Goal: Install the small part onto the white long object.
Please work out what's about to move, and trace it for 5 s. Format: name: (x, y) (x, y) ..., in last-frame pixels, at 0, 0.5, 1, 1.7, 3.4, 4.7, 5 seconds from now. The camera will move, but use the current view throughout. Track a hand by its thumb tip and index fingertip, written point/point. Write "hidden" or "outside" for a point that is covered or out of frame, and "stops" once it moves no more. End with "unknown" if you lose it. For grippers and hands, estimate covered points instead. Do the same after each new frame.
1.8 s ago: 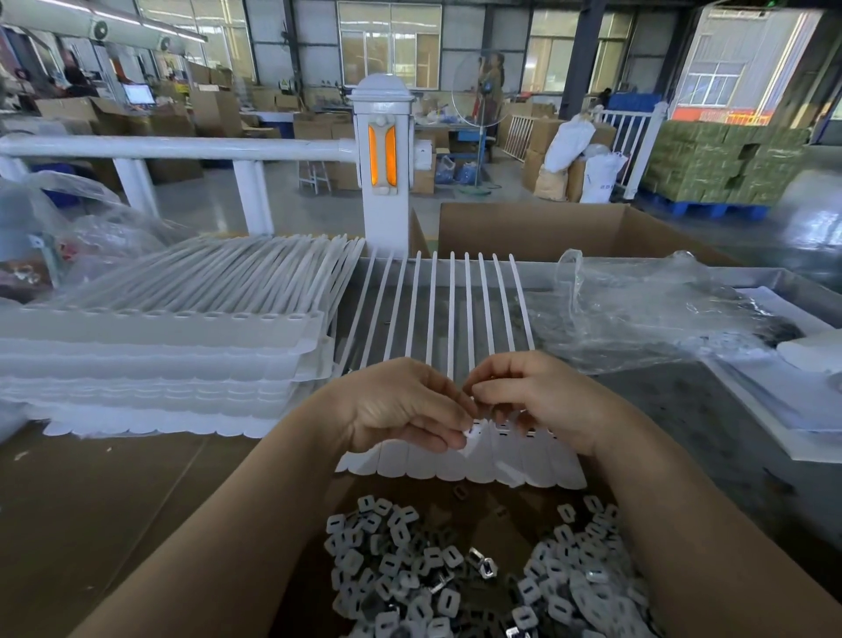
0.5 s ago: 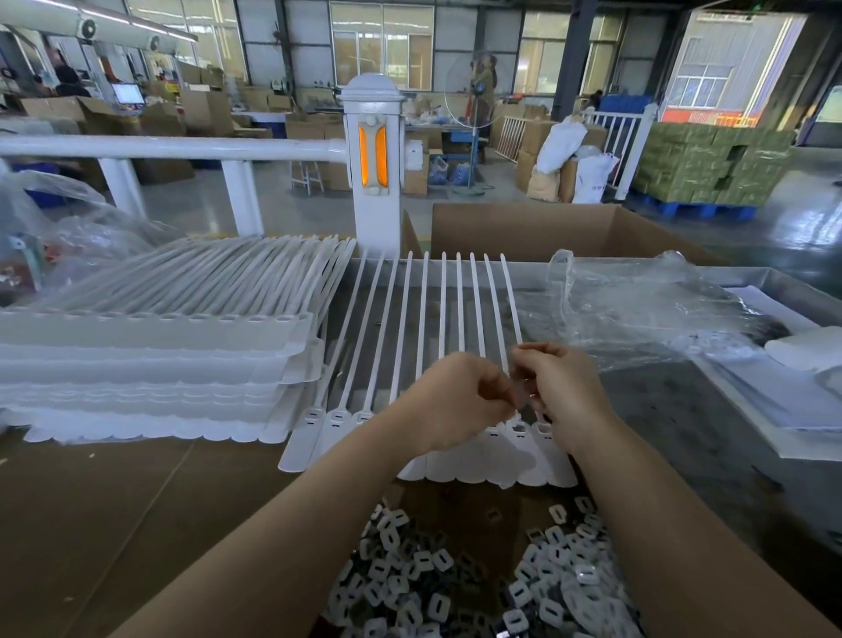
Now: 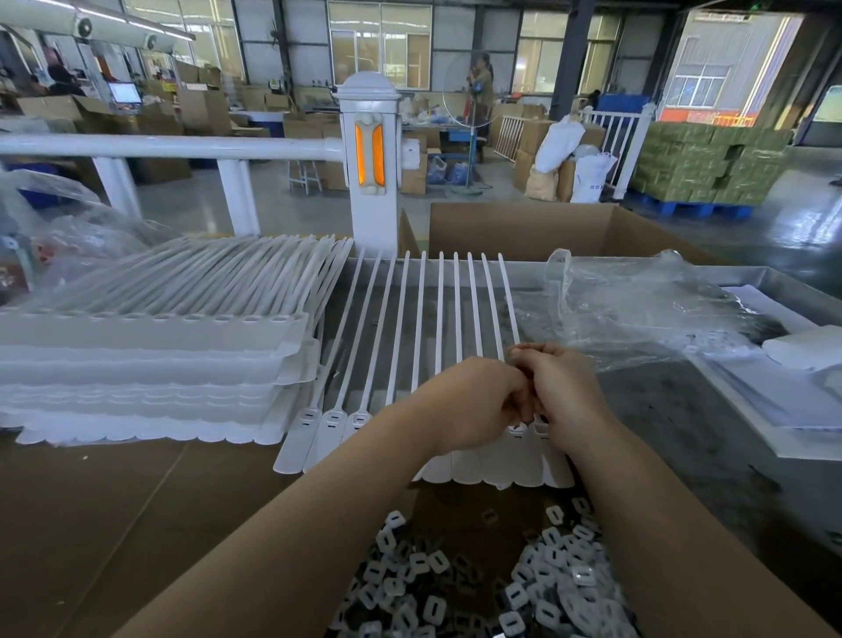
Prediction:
left hand: (512, 403)/(526, 412) (513, 411)/(526, 411) (510, 408)/(526, 411) (506, 408)/(526, 419) (537, 542)/(524, 520) (450, 371)/(451, 362) (456, 359)/(461, 373)
right hand: (513, 354)/(507, 352) (513, 354)/(506, 355) (514, 352)/(508, 353) (517, 352)/(511, 350) (516, 349)/(508, 350) (459, 362)/(455, 363) (469, 354)/(462, 368)

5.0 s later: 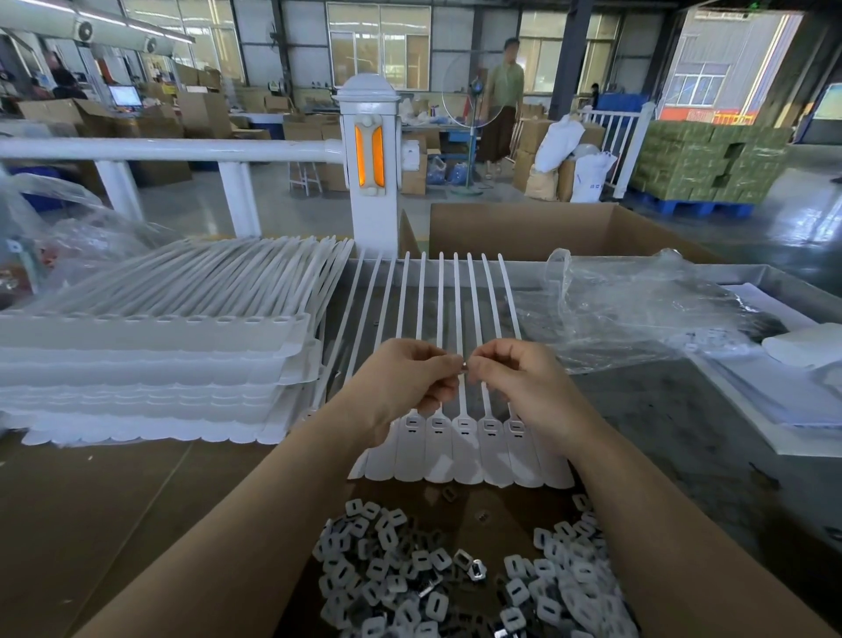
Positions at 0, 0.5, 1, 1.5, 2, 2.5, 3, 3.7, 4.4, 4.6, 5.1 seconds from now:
small metal locking clip: (464, 366) (528, 399) (540, 422) hidden hidden hidden hidden hidden hidden hidden hidden
small white plastic cap: hidden hidden hidden hidden hidden hidden hidden (484, 374) (505, 386) (536, 413) hidden
left hand: (456, 359)/(461, 373) (528, 389)/(520, 404) (541, 402)/(535, 409) (549, 404)/(537, 407) (543, 406)/(546, 410) (522, 428)/(551, 411) (592, 493)/(598, 483) (476, 368)/(482, 372) (498, 388)/(504, 384) (523, 411)/(536, 410) (532, 406)/(533, 414)
right hand: (469, 354)/(461, 368) (526, 336)/(522, 342) (526, 336)/(523, 342) (530, 337)/(527, 340) (544, 336)/(542, 339) (530, 339)/(528, 343) (520, 344)/(517, 346) (488, 348)/(480, 355) (504, 350)/(493, 350) (506, 351)/(493, 350) (509, 351)/(499, 346)

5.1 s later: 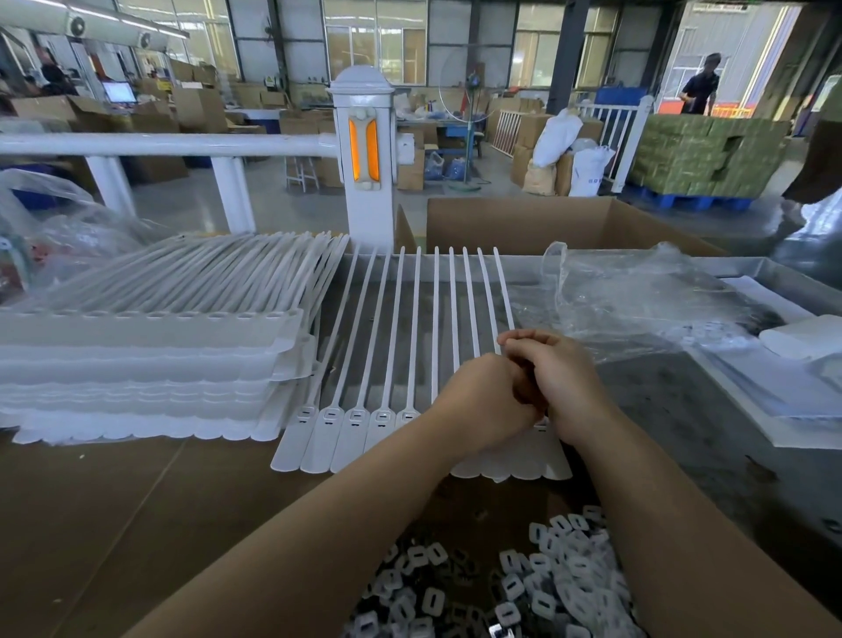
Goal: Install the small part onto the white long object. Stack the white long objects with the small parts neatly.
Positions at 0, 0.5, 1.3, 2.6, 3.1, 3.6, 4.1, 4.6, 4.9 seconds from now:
strip of white plastic seal ties: (422, 367) (422, 367) (422, 367) (422, 367) (422, 367) (425, 350) (430, 361) (446, 326) (441, 324)
left hand: (529, 400)/(530, 409) (534, 405)/(547, 406) (539, 406)/(544, 407) (527, 411)/(559, 413) (519, 421)/(555, 407) (482, 473)/(487, 347) (456, 495)/(467, 397) (480, 448)/(478, 368) (470, 411)/(470, 356)
right hand: (506, 346)/(495, 340) (507, 343)/(497, 342) (510, 342)/(500, 337) (510, 338)/(500, 336) (507, 341)/(497, 339) (521, 342)/(515, 343) (527, 329)/(514, 344) (557, 298)/(548, 305) (534, 325)/(539, 312)

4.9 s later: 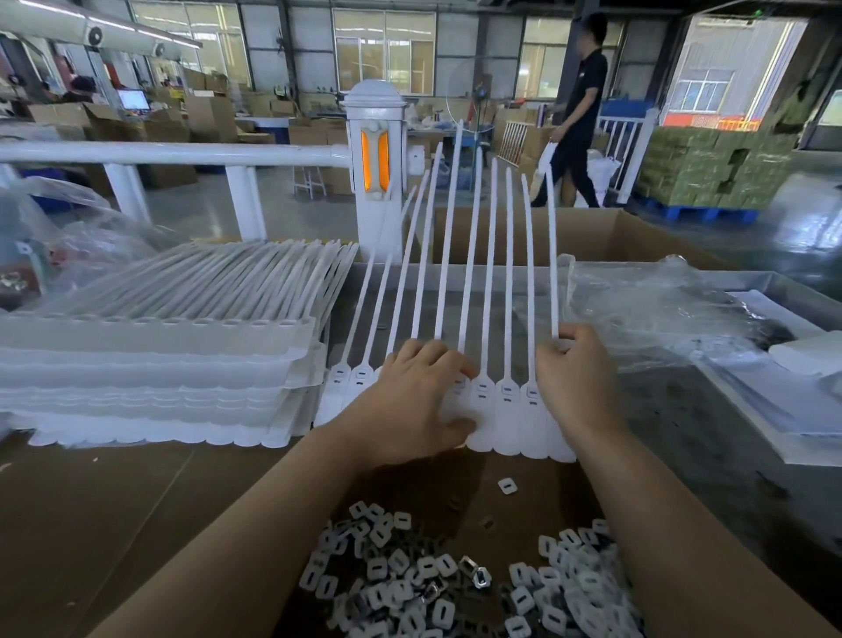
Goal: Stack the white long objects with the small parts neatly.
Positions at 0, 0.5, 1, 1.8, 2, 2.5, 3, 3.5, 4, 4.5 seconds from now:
strip of white plastic seal ties: (191, 304) (191, 304) (191, 304) (191, 304) (191, 304) (191, 304) (183, 306) (162, 286) (380, 324) (470, 340)
left hand: (477, 422)/(478, 367) (475, 423)/(478, 361) (458, 415)/(453, 357) (439, 393)/(443, 354) (442, 389)/(449, 351) (318, 316)/(290, 314) (340, 324)/(302, 309) (288, 255)/(264, 212) (473, 383)/(467, 326) (415, 319)/(383, 257)
right hand: (541, 337)/(547, 324) (557, 352)/(551, 330) (444, 403)/(438, 346) (463, 390)/(452, 353) (463, 391)/(453, 354) (466, 390)/(454, 356) (465, 390)/(453, 357) (461, 354)/(447, 338) (463, 342)/(434, 326) (556, 319)/(532, 321)

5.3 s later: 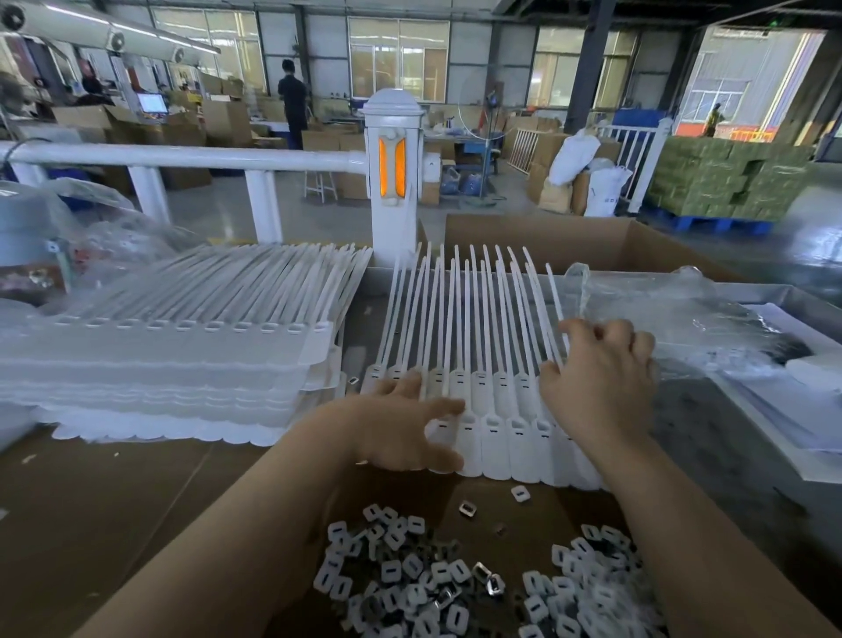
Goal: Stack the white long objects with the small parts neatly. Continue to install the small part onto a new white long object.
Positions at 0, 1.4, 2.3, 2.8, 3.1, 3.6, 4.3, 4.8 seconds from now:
strip of white plastic seal ties: (484, 395) (475, 443) (475, 443) (475, 443) (475, 443) (475, 443) (505, 373) (507, 373)
small metal locking clip: (467, 508) hidden (452, 385) (446, 401) (445, 398) (446, 394) (398, 424) (397, 428)
left hand: (462, 464)/(466, 396) (472, 468)/(471, 464) (436, 394)/(439, 377) (445, 398)/(445, 398) (444, 401)/(443, 397) (442, 385)/(439, 395) (400, 410)/(388, 414) (394, 417)/(383, 424)
right hand: (548, 360)/(563, 324) (459, 401)/(448, 401) (455, 400)/(451, 394) (448, 401)/(443, 401) (450, 394)/(445, 396) (450, 389)/(442, 397) (448, 429)/(433, 407) (448, 429)/(433, 407)

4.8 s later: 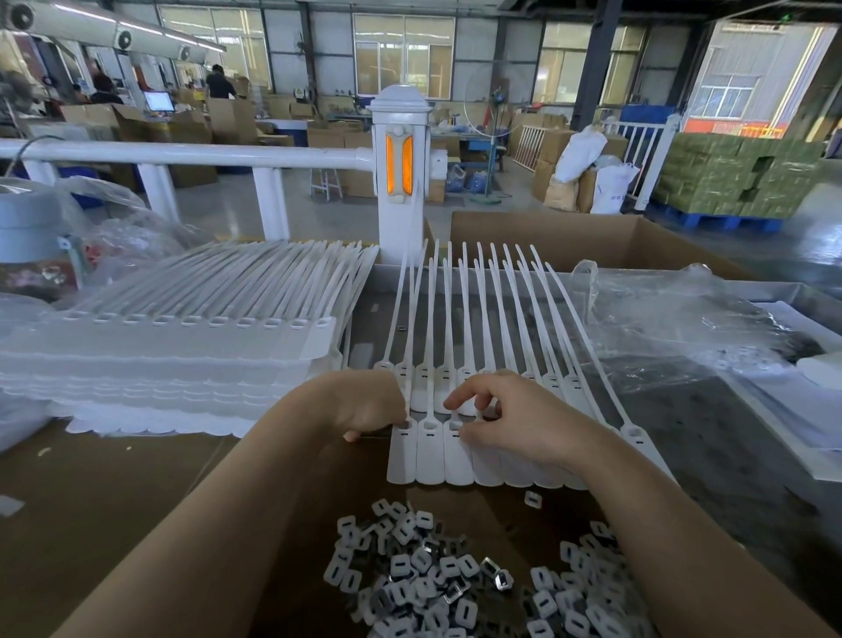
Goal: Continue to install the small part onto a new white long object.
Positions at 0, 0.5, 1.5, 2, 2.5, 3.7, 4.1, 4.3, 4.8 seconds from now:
small white plastic cap: (533, 499) (533, 499) (496, 423) (479, 387) (417, 417) (409, 425) (407, 414) (405, 415) (402, 419)
left hand: (402, 413)/(391, 420) (404, 416)/(391, 426) (543, 508)/(558, 490) (482, 390)/(488, 395) (416, 407)/(422, 418) (414, 416)/(409, 415) (407, 403)/(410, 393) (479, 449)/(483, 443) (503, 560)/(508, 529)
right hand: (456, 425)/(442, 403) (455, 424)/(441, 402) (482, 398)/(463, 391) (478, 391)/(464, 392) (479, 394)/(463, 400) (473, 402)/(457, 402) (456, 440)/(443, 416) (461, 420)/(451, 413) (469, 408)/(454, 409)

